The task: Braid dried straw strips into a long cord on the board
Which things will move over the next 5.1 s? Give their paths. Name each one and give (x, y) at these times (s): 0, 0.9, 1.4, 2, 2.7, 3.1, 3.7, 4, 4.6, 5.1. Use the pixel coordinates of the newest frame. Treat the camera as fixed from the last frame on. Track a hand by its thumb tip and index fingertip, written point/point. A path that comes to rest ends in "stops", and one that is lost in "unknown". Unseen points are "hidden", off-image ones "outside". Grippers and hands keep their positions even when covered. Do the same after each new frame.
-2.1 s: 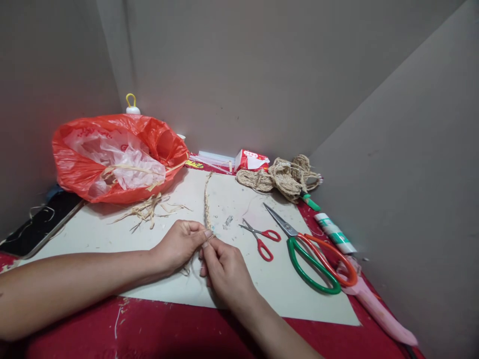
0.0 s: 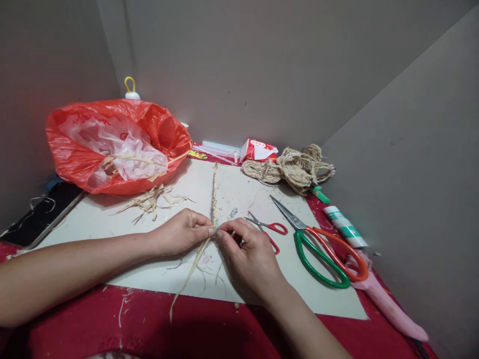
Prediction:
left hand: (225, 232)/(213, 244) (219, 234)/(218, 250) (211, 240)/(206, 251) (213, 249)/(220, 244) (212, 232)/(212, 232) (211, 233)/(212, 244) (216, 227)/(209, 238) (212, 227)/(206, 239) (217, 234)/(211, 244) (221, 229)/(214, 242)
right hand: (222, 231)/(219, 238) (215, 231)/(220, 251) (211, 230)/(220, 249) (209, 231)/(219, 248) (210, 230)/(213, 246) (211, 234)/(216, 249) (214, 232)/(215, 243) (215, 233)/(221, 253) (206, 249)/(209, 266) (199, 256)/(200, 270)

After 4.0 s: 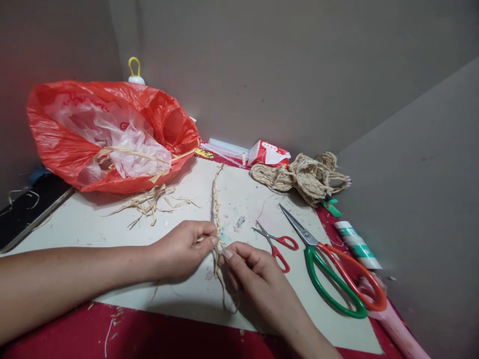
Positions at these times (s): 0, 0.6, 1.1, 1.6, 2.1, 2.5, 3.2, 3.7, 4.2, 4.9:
left hand: (220, 241)/(212, 254) (225, 250)/(218, 261) (231, 246)/(221, 258) (231, 242)/(216, 255) (230, 242)/(217, 259) (231, 246)/(217, 256) (222, 245)/(214, 257) (214, 242)/(211, 254) (215, 241)/(207, 248) (200, 265)/(207, 268)
right hand: (222, 248)/(228, 272) (210, 264)/(212, 283) (202, 272)/(202, 288) (245, 247)/(237, 245) (220, 250)/(223, 275) (218, 252)/(223, 265) (221, 242)/(235, 270) (220, 244)/(225, 273) (220, 244)/(224, 275) (216, 248)/(233, 276)

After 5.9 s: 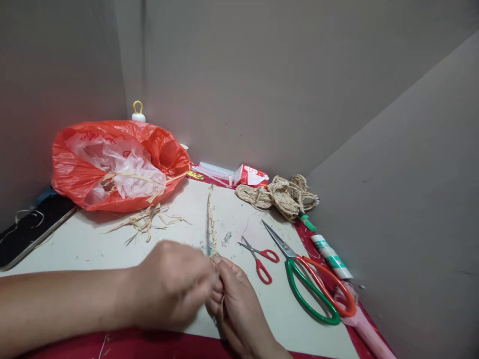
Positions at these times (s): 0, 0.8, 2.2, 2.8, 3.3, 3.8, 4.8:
braided straw cord: (213, 227) (212, 227) (210, 225) (210, 224) (209, 226) (209, 228) (207, 236)
left hand: (207, 281)/(199, 290) (205, 269)/(201, 278) (206, 264)/(210, 274) (217, 259)/(208, 273) (212, 256)/(206, 271) (211, 260)/(197, 272) (209, 269)/(204, 276)
right hand: (213, 254)/(213, 276) (211, 257)/(208, 280) (209, 256)/(214, 277) (211, 259)/(212, 280) (215, 265)/(214, 286) (257, 277)/(252, 282) (176, 175)/(175, 176)

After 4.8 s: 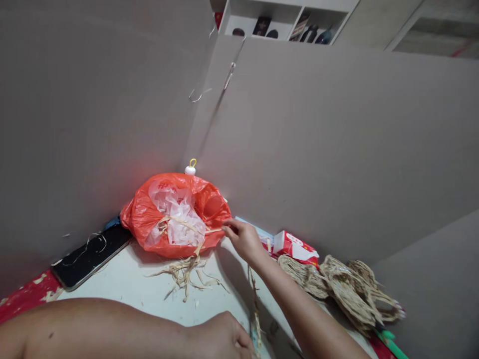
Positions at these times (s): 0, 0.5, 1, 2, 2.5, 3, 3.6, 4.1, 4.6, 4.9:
braided straw cord: (257, 317) (254, 307) (255, 315) (261, 304) (266, 305) (267, 304) (264, 302) stops
dried straw strip: (214, 230) (239, 208) (294, 319) outside outside outside outside hidden hidden hidden
left hand: outside outside outside outside outside (278, 352)/outside (273, 358)/outside outside stops
right hand: (222, 228)/(220, 228) (234, 217)/(228, 217) (281, 279)/(278, 261) outside outside outside outside outside outside outside

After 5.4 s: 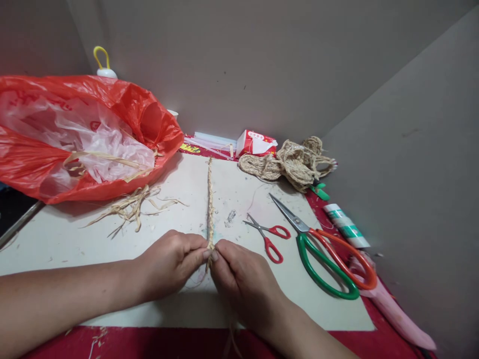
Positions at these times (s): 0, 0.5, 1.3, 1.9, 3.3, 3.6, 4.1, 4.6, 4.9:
left hand: (209, 254)/(192, 269) (204, 252)/(193, 269) (216, 253)/(213, 276) (219, 245)/(216, 267) (215, 245)/(204, 269) (215, 246)/(201, 271) (219, 247)/(211, 272) (217, 255)/(229, 276) (213, 256)/(221, 277)
right hand: (213, 253)/(222, 272) (210, 254)/(221, 274) (210, 268)/(206, 283) (218, 276)/(207, 276) (216, 245)/(223, 260) (215, 244)/(224, 265) (214, 246)/(223, 274) (212, 247)/(226, 282) (211, 246)/(215, 276)

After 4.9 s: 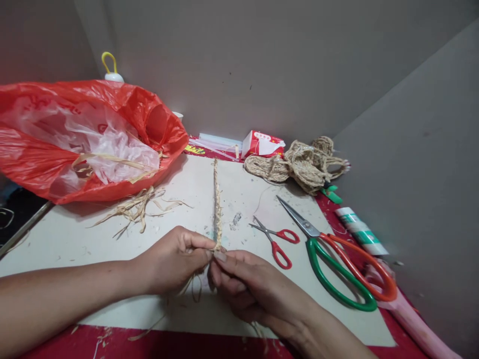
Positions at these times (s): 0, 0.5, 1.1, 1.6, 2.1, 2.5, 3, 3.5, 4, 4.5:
left hand: (218, 260)/(227, 281) (216, 257)/(222, 285) (192, 287)/(198, 287) (213, 263)/(212, 273) (212, 260)/(212, 282) (219, 261)/(219, 284) (220, 263)/(204, 277) (221, 261)/(211, 285) (228, 258)/(213, 282) (231, 255)/(214, 279)
right hand: (216, 249)/(220, 280) (214, 250)/(221, 284) (210, 256)/(230, 292) (213, 257)/(226, 287) (214, 259)/(227, 286) (216, 263)/(226, 287) (222, 271)/(230, 289) (216, 288)/(220, 305) (205, 324)/(193, 323) (226, 246)/(219, 263)

